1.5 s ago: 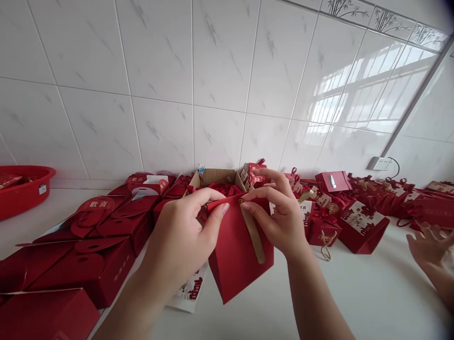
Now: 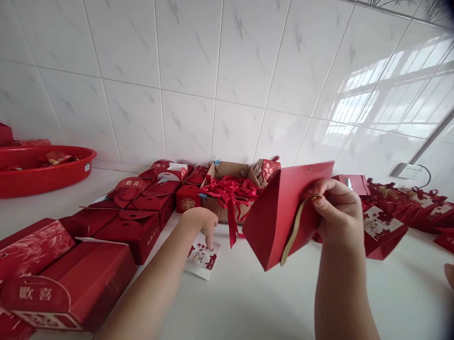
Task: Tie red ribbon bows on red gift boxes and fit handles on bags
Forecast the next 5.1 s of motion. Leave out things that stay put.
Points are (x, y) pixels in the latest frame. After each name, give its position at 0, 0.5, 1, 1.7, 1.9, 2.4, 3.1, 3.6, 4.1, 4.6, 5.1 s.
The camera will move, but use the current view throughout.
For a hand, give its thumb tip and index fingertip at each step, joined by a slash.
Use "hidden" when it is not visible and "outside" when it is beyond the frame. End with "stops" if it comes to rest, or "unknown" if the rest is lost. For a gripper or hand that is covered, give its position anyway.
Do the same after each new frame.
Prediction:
plain red gift bag: (285, 213) (295, 209) (246, 230) (261, 213) (261, 218) (264, 215) (263, 212) (258, 215) (256, 210) (236, 217) (257, 223)
gold strap handle: (294, 230) (299, 227) (256, 249) (254, 223) (253, 228) (258, 241) hidden hidden hidden (295, 230) (249, 225)
folded wedding couple card: (201, 258) (206, 225) (214, 169) (238, 178) (246, 181) (261, 202) (262, 210) (257, 216) (256, 210) (239, 201) (260, 209)
right hand: (312, 197)/(314, 199) (316, 196)/(319, 197) (254, 217)/(256, 222) (255, 197)/(252, 199) (254, 199)/(251, 201) (258, 209)/(258, 212) (259, 218)/(257, 215) (255, 215)/(246, 214) (256, 210)/(250, 213) (294, 219)/(297, 225) (251, 200)/(254, 200)

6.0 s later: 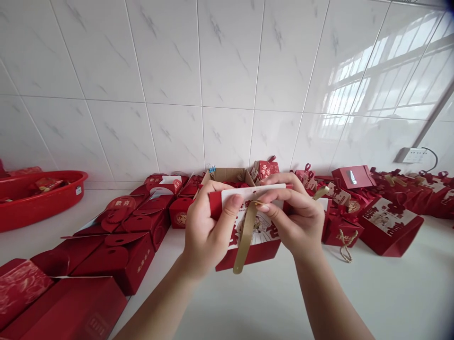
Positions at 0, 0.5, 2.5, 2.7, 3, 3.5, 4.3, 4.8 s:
plain red gift bag: (247, 234) (244, 232) (270, 239) (273, 237) (273, 235) (274, 234) (280, 232) (279, 230)
gold strap handle: (246, 236) (242, 237) (208, 247) (220, 243) (223, 228) (223, 227) (229, 238) (233, 226)
folded wedding couple card: (253, 217) (250, 216) (253, 241) (258, 238) (259, 236) (260, 236) (269, 233) (262, 236)
left hand: (241, 195)/(238, 199) (241, 200)/(238, 203) (232, 228)/(254, 219) (239, 230)/(246, 227) (244, 224)/(240, 245) (245, 220)/(261, 235) (254, 230)/(253, 233) (249, 224)/(241, 214)
right hand: (259, 203)/(260, 204) (257, 205)/(258, 208) (248, 249)/(268, 240) (252, 242)/(274, 235) (252, 240)/(276, 233) (253, 241)/(277, 233) (253, 239)/(279, 232) (255, 235)/(282, 228)

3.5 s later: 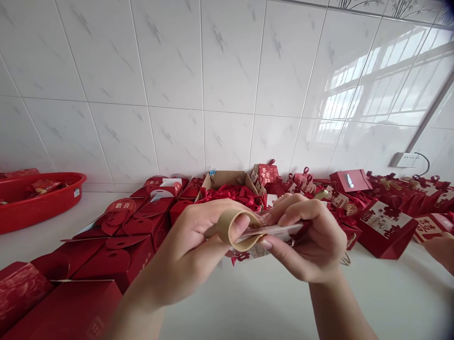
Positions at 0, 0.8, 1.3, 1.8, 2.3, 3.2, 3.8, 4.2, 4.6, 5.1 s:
plain red gift bag: (280, 234) (286, 232) (285, 230) (286, 229) (283, 232) (270, 232) (271, 246) (261, 244) (262, 239) (248, 241)
gold strap handle: (231, 228) (237, 238) (241, 227) (240, 229) (247, 231) (251, 244) (248, 275) (239, 247) (241, 224) (232, 212)
folded wedding couple card: (267, 236) (275, 233) (269, 236) (270, 234) (272, 232) (270, 229) (275, 249) (261, 245) (260, 241) (246, 239)
left hand: (253, 221)/(268, 236) (262, 230)/(260, 233) (257, 225)/(248, 216) (258, 227)/(260, 225) (250, 240)/(254, 221) (247, 231)/(259, 233) (247, 246)/(261, 251) (237, 245)/(258, 238) (242, 227)/(248, 234) (239, 220)/(235, 230)
right hand: (260, 242)/(284, 233) (260, 240)/(286, 232) (262, 235)/(288, 228) (262, 234)/(286, 227) (265, 233)/(293, 232) (259, 233)/(263, 211) (265, 250)/(267, 248) (257, 248)/(264, 248) (254, 232)/(266, 234) (244, 225)/(255, 227)

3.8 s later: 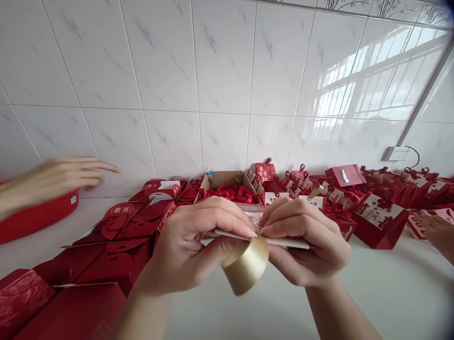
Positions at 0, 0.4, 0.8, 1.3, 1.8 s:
plain red gift bag: (266, 238) (258, 238) (258, 233) (245, 236) (236, 257)
gold strap handle: (245, 265) (237, 241) (238, 220) (230, 209) (218, 208)
folded wedding couple card: (270, 241) (258, 239) (257, 235) (244, 234) (234, 247)
left hand: (244, 239)/(256, 243) (235, 240)/(254, 232) (240, 223)/(245, 229) (236, 217)/(233, 227) (233, 212)/(223, 211)
right hand: (261, 242)/(262, 240) (253, 242)/(260, 240) (251, 227)/(262, 228) (242, 221)/(252, 223) (225, 237)/(236, 225)

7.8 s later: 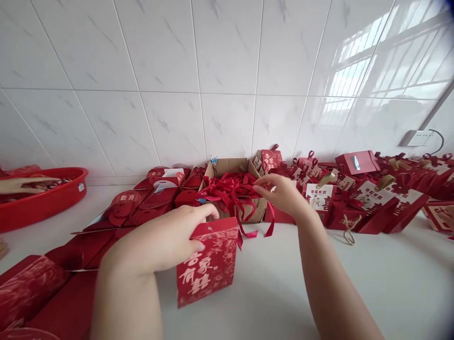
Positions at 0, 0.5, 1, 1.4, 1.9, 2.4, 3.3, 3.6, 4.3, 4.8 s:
red floral gift bag with calligraphy: (193, 241) (222, 267) stops
gold strap handle: (254, 174) (264, 173) (283, 165) (272, 176) (256, 181) (250, 179) (250, 211) (261, 212) (284, 226) (285, 244)
right hand: (255, 188)/(254, 187) (272, 168)/(273, 172) (302, 153)/(302, 160) (291, 157)/(291, 165) (276, 161)/(278, 170) (275, 162)/(275, 170) (268, 176)/(267, 167) (258, 201)/(259, 196) (271, 211)/(277, 202) (287, 216)/(282, 207)

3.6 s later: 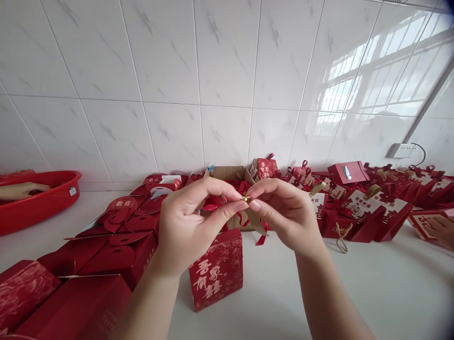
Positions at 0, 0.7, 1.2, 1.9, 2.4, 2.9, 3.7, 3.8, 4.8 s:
red floral gift bag with calligraphy: (216, 271) (216, 271) (216, 271) (216, 271) (216, 271) (216, 271) (212, 256) (214, 236) (232, 216)
gold strap handle: (253, 215) (273, 228) (273, 244) (257, 241) (253, 231) (247, 216) (267, 229) (261, 223) (252, 207)
left hand: (244, 202)/(239, 203) (244, 203)/(254, 200) (252, 214)/(271, 206) (249, 213)/(263, 212) (245, 208)/(256, 214) (240, 201)/(245, 205) (212, 226)/(218, 216) (216, 216)/(222, 195) (231, 186)/(227, 190)
right hand: (251, 206)/(251, 201) (261, 215)/(267, 207) (274, 219)/(272, 211) (265, 221)/(264, 215) (258, 218)/(257, 214) (245, 207)/(251, 207) (259, 215)/(259, 211) (249, 206)/(251, 205) (244, 198)/(245, 195)

